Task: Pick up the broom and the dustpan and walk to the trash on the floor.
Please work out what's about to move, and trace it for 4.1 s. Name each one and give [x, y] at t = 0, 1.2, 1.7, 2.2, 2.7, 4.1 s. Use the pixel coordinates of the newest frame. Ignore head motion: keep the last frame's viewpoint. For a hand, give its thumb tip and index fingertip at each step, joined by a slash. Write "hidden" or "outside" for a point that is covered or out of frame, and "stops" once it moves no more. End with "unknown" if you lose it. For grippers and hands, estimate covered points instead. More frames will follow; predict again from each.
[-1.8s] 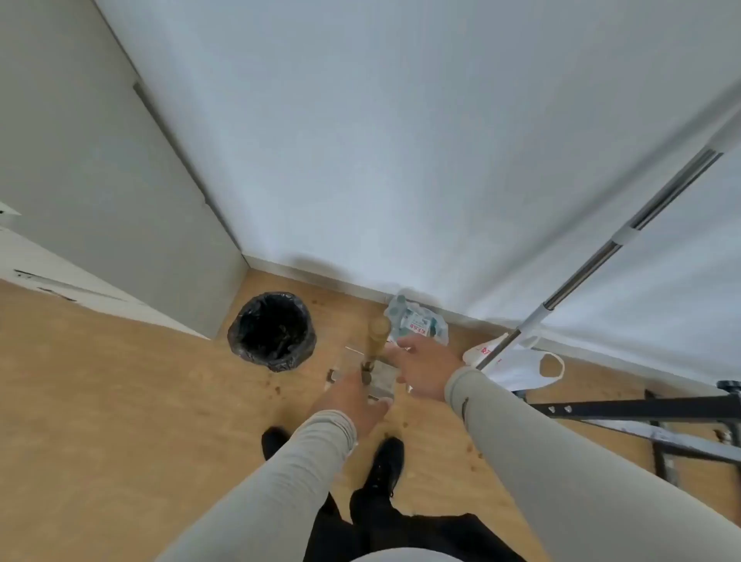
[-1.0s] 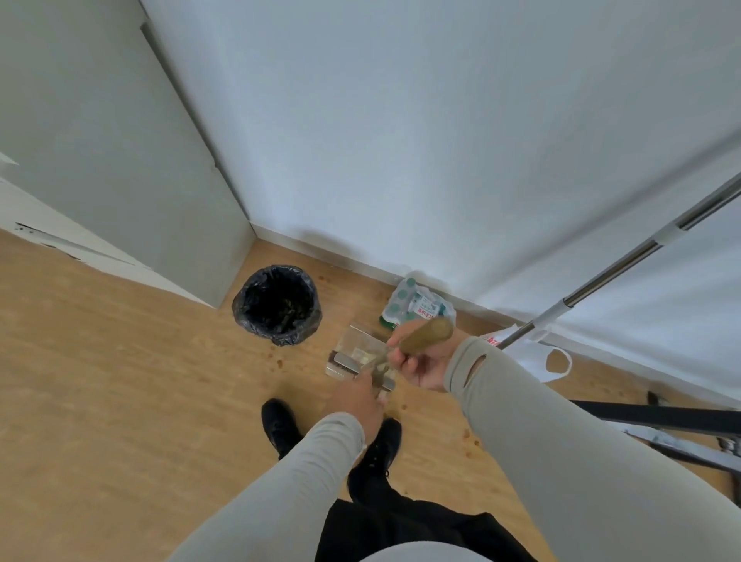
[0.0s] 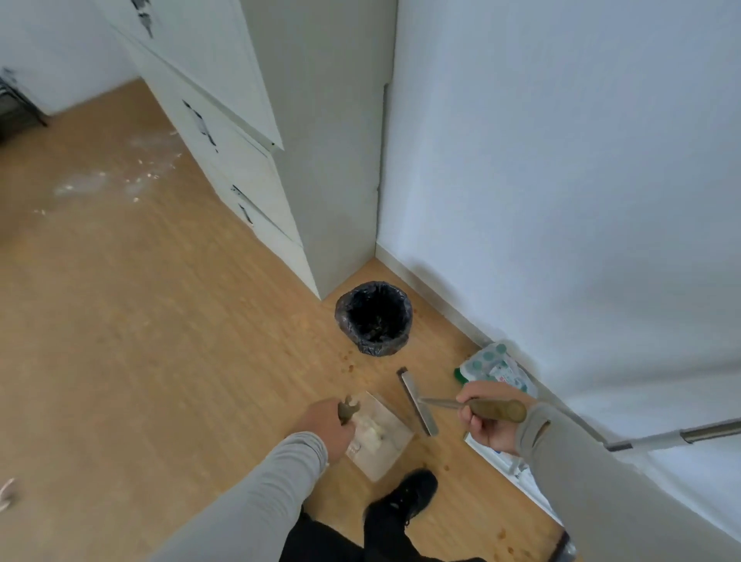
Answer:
long-handled broom: [446, 403] [65, 304] [65, 203] [11, 147] outside [23, 45]
translucent long-handled dustpan: [373, 433] outside outside outside outside outside
left hand: [351, 419]/[346, 420] outside outside outside outside outside
right hand: [456, 407]/[463, 404] [89, 357]/[111, 367] [98, 222]/[104, 232] [50, 166]/[35, 165] [15, 116]/[12, 122] [36, 50]/[33, 53]

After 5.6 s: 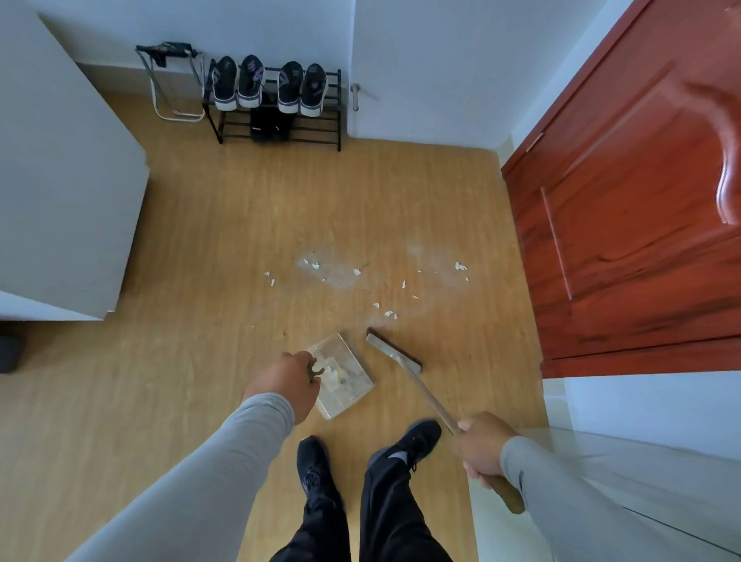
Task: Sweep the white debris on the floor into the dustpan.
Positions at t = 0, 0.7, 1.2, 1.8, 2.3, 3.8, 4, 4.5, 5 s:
long-handled broom: [431, 397] [474, 323] [459, 333] [461, 348] [473, 351] [532, 268] [543, 278] [502, 221] [545, 247]
translucent long-handled dustpan: [336, 375] [363, 343] [375, 329] [376, 330] [374, 337] [460, 259] [465, 254] [461, 248] [463, 247]
white debris and powder: [370, 282] [370, 282] [381, 276] [366, 256] stops
left hand: [312, 371]/[309, 366] [340, 341]/[336, 335] [354, 316]/[348, 312] [355, 317]/[348, 316] [354, 322]/[349, 324] [456, 258]/[446, 255] [456, 254]/[447, 254] stops
right hand: [465, 444]/[455, 431] [503, 362]/[489, 350] [493, 370]/[483, 358] [487, 393]/[480, 375] [514, 402]/[502, 385] [555, 305]/[550, 308] [588, 314]/[573, 302] [540, 249]/[525, 245] [634, 285]/[611, 274]

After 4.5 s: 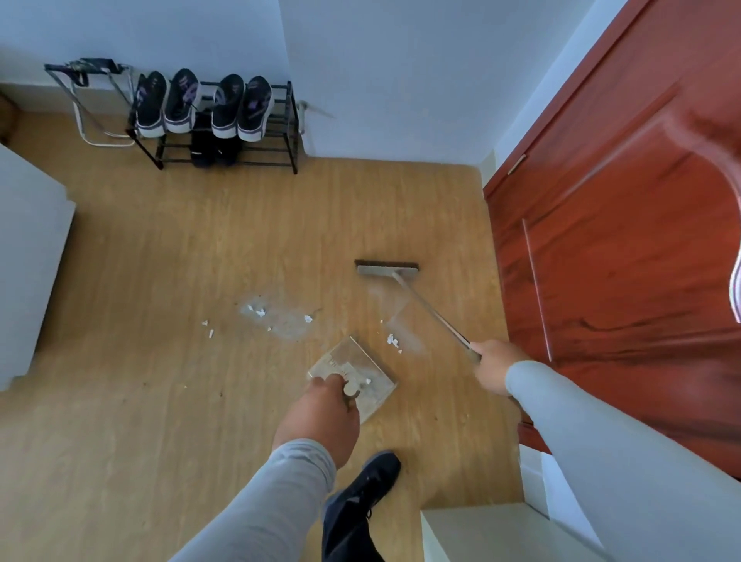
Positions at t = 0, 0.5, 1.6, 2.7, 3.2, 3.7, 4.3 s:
long-handled broom: [434, 313] [484, 359] [496, 412] [429, 473] [411, 485] [517, 554] outside
translucent long-handled dustpan: [357, 378] [356, 381] [344, 418] [336, 413] [334, 430] [310, 497] [312, 511]
left hand: [347, 392]/[341, 381] [344, 394]/[341, 386] [320, 421]/[319, 415] [328, 416]/[325, 407] [321, 426]/[318, 412] [284, 491]/[280, 486] [287, 496]/[287, 481]
right hand: [477, 362]/[465, 345] [595, 443]/[567, 414] [548, 503]/[529, 493] outside/[502, 530] outside/[445, 527] outside outside

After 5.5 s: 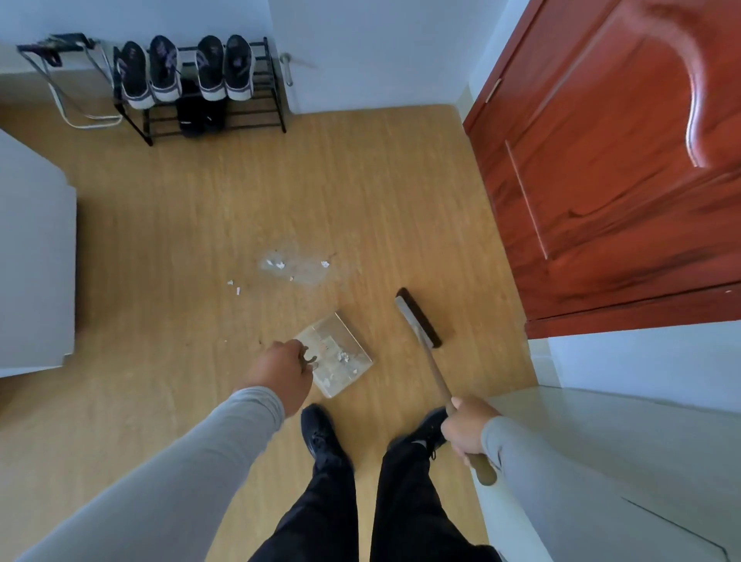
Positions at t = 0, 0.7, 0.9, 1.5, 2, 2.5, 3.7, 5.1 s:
long-handled broom: [438, 373] [414, 324] [390, 292] [347, 287] [347, 270] [353, 298] [384, 322] [341, 358]
translucent long-handled dustpan: [332, 355] [271, 363] [258, 352] [258, 309] [251, 310] [247, 318] [259, 347] [221, 400]
white debris and powder: [291, 268] [291, 268] [291, 268] [245, 244] [278, 265] stops
left hand: [304, 357]/[300, 353] [226, 374]/[227, 359] [220, 361]/[217, 354] [227, 320]/[221, 319] [219, 311]/[215, 311] [217, 323]/[213, 319] [230, 354]/[230, 353] [191, 412]/[193, 410]
right hand: [457, 439]/[456, 417] [456, 383]/[450, 351] [434, 333]/[425, 311] [385, 317]/[379, 308] [389, 293]/[378, 279] [438, 325]/[416, 301] [424, 365]/[413, 354] [403, 405]/[390, 372]

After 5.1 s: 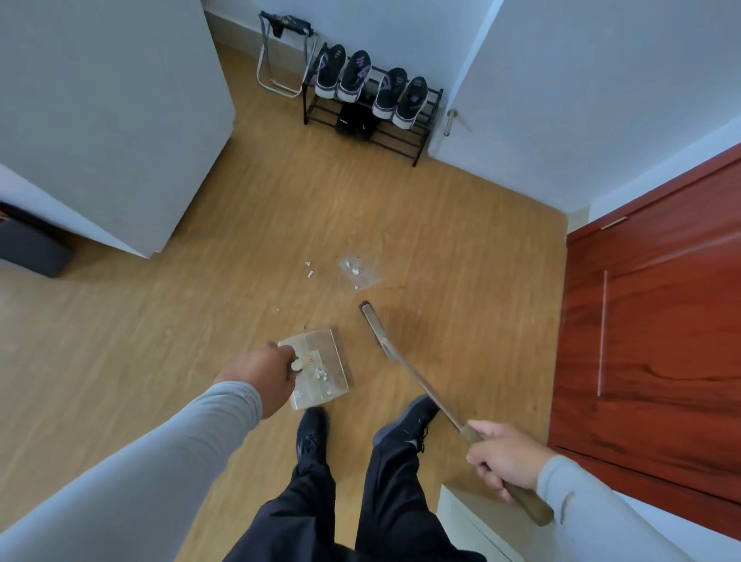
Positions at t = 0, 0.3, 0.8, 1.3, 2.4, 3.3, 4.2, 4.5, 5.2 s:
long-handled broom: [428, 390] [388, 405] [367, 360] [278, 353] [283, 354] [276, 368] [278, 378] [285, 377] [384, 271]
translucent long-handled dustpan: [315, 369] [312, 368] [265, 381] [182, 399] [148, 402] [161, 396] [173, 398] [175, 402] [270, 330]
left hand: [291, 366]/[288, 364] [290, 367]/[288, 364] [203, 408]/[205, 392] [128, 422]/[129, 410] [115, 410]/[119, 405] [119, 405]/[123, 402] [125, 409]/[123, 403] [118, 423]/[120, 412] [229, 334]/[226, 324]
right hand: [476, 463]/[463, 425] [412, 462]/[402, 452] [419, 418]/[408, 379] [312, 391]/[310, 387] [338, 370]/[329, 349] [344, 408]/[338, 373] [318, 420]/[313, 387] [360, 421]/[353, 382] [431, 307]/[414, 295]

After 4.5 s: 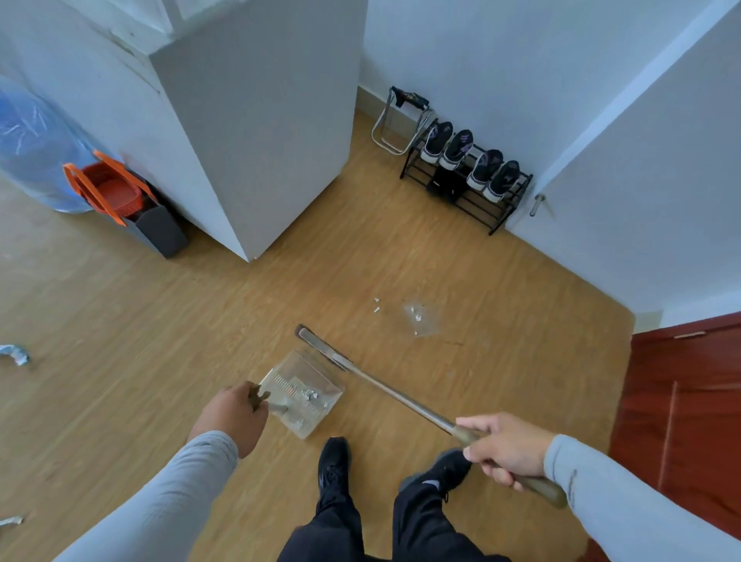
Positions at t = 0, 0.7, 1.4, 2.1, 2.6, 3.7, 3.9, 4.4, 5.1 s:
long-handled broom: [401, 397] [492, 328] [519, 302] [510, 334] [525, 319] [488, 330] [470, 332] [467, 335] [492, 329]
translucent long-handled dustpan: [300, 394] [385, 354] [396, 328] [403, 326] [431, 304] [424, 281] [419, 283] stops
white debris and powder: [417, 317] [417, 317] [433, 316] [448, 305] [479, 289] [472, 269] [432, 274] [414, 292] [417, 291]
left hand: [259, 398]/[256, 389] [355, 348]/[349, 339] [367, 337]/[360, 330] [367, 336]/[360, 327] [401, 300]/[393, 295] [404, 272]/[397, 271] stops
right hand: [472, 455]/[457, 419] [535, 370]/[514, 355] [599, 323]/[575, 311] [574, 377]/[559, 362] [550, 357]/[545, 344] [505, 376]/[498, 363] [509, 383]/[499, 366] [486, 382]/[476, 368] [508, 373]/[502, 362]

